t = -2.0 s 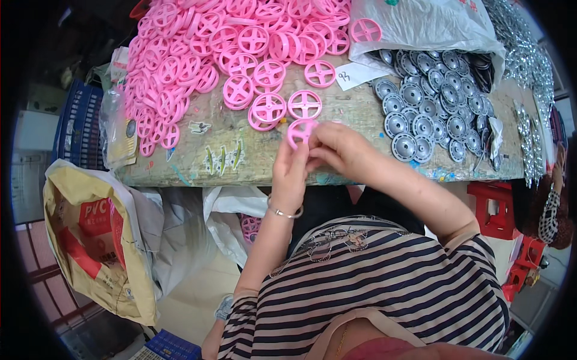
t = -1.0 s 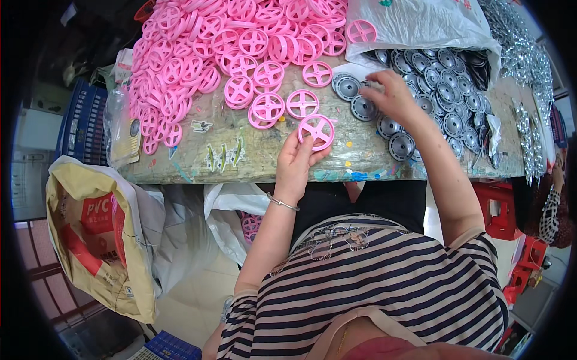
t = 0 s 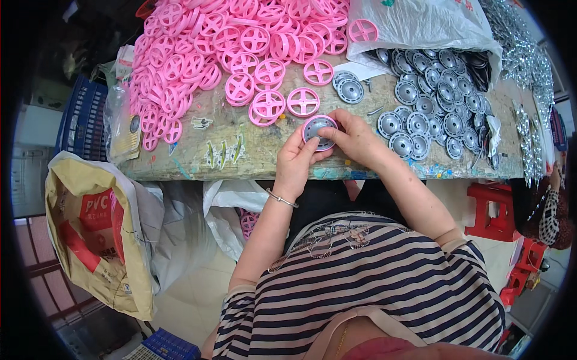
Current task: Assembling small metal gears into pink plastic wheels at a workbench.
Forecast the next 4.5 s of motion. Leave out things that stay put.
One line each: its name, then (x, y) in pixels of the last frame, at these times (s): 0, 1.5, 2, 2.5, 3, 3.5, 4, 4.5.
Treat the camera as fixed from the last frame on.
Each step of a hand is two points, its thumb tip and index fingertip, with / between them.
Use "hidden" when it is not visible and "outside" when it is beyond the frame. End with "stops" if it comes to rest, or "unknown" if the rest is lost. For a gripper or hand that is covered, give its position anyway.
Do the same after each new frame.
pink plastic wheel: (303, 102) (315, 133) (318, 134) (320, 143) hidden hidden hidden hidden
pink plastic wheel: (318, 72) (318, 72) (318, 72) (318, 72) (323, 71) (312, 133) (309, 127) (318, 134)
silver gear disc: (351, 91) (349, 93) (318, 135) (320, 144) hidden hidden hidden hidden
silver gear disc: (343, 80) (343, 80) (343, 80) (343, 80) (343, 80) (343, 80) (324, 103) (317, 134)
left hand: (316, 138)/(318, 120) (306, 134)/(314, 123) (315, 140)/(316, 123) (313, 147)/(317, 133) (237, 221)/(228, 212) (308, 134)/(308, 122) (309, 132)/(309, 117) (314, 138)/(317, 122)
right hand: (323, 132)/(326, 124) (343, 100)/(350, 86) (326, 132)/(322, 116) (326, 141)/(325, 134) (325, 83)/(328, 74) (333, 102)/(333, 94) (333, 102)/(327, 94) (323, 131)/(322, 126)

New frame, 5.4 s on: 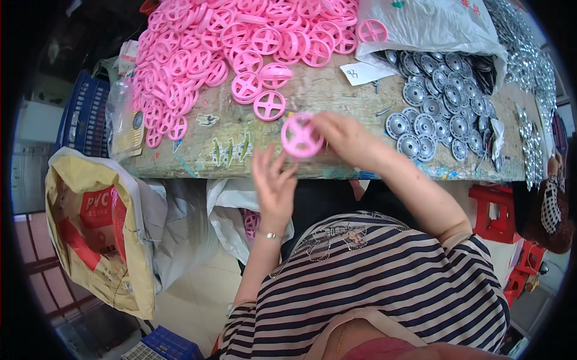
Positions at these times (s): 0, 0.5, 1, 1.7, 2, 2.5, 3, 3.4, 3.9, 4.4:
pink plastic wheel: (302, 136) (318, 139) (318, 133) (315, 130) (318, 130) (286, 176) hidden hidden hidden hidden
pink plastic wheel: (275, 74) (275, 74) (275, 74) (275, 74) (275, 74) (275, 74) (288, 80) (309, 133) (317, 133) (316, 133)
silver gear disc: (398, 125) (397, 124) (356, 93) (319, 121) (319, 131) (287, 175) hidden hidden hidden hidden
silver gear disc: (408, 146) (402, 140) (392, 131) (376, 117) (368, 110) (368, 110) (368, 110) (368, 110) (345, 110) (318, 134)
left hand: (282, 171)/(268, 153) (307, 135)/(313, 129) (304, 129)/(314, 124) (313, 135)/(313, 118) (312, 137)/(311, 118) (265, 175)/(271, 165) (243, 209)/(237, 199) (305, 133)/(301, 120) (300, 129)/(316, 123) (305, 134)/(317, 125)
right hand: (316, 125)/(312, 123) (397, 149)/(410, 117) (360, 105)/(360, 76) (321, 119)/(315, 105) (317, 125)/(316, 115) (314, 134)/(312, 132) (288, 96)/(289, 74) (332, 145)/(329, 117) (346, 121)/(346, 106) (327, 148)/(325, 115)

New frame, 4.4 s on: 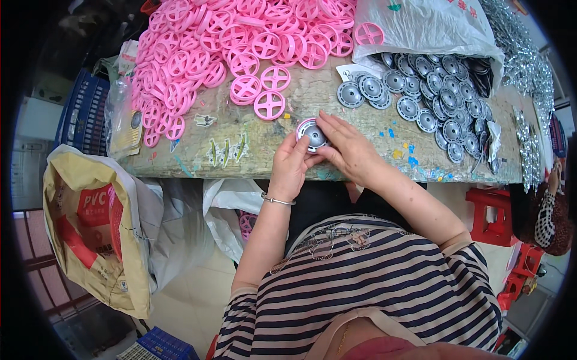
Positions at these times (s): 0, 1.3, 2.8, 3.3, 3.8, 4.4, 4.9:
pink plastic wheel: (269, 104) (273, 127) (314, 130) (316, 133) (309, 152) hidden hidden
pink plastic wheel: hidden hidden hidden hidden hidden (324, 39) (311, 151)
silver gear disc: (371, 86) (371, 86) (318, 131) (316, 134) (310, 151) hidden hidden
left hand: (301, 135)/(313, 127) (253, 200)/(245, 185) (314, 137)/(310, 119) (312, 140)/(313, 121) (291, 146)/(301, 137) (243, 224)/(233, 214) (320, 168)/(290, 135)
right hand: (323, 149)/(321, 117) (283, 137)/(287, 126) (327, 126)/(331, 117) (319, 133)/(322, 124) (320, 126)/(317, 130) (313, 71)/(310, 39) (313, 134)/(315, 144)

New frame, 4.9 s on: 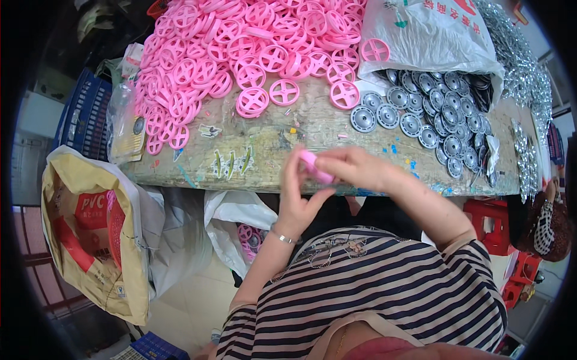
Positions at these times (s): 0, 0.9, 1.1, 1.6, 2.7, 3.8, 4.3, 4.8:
pink plastic wheel: (316, 167) (324, 149) (324, 150) (325, 154) (317, 184) hidden hidden hidden
silver gear disc: (363, 119) (327, 147) (326, 148) (328, 156) (324, 191) hidden hidden hidden
silver gear disc: (371, 102) (371, 102) (371, 102) (371, 102) (371, 102) (374, 112) (350, 118) (336, 150)
left hand: (324, 184)/(296, 151) (336, 166)/(316, 129) (327, 158)/(316, 133) (316, 151)/(319, 141) (308, 178)/(312, 167) (320, 148)/(322, 134) (324, 152)/(319, 133) (327, 155)/(324, 133)
right hand: (321, 151)/(321, 160) (332, 149)/(327, 127) (329, 150)/(326, 130) (327, 157)/(326, 144) (327, 176)/(320, 173) (362, 123)/(368, 97) (353, 116)/(349, 107) (333, 145)/(328, 139)

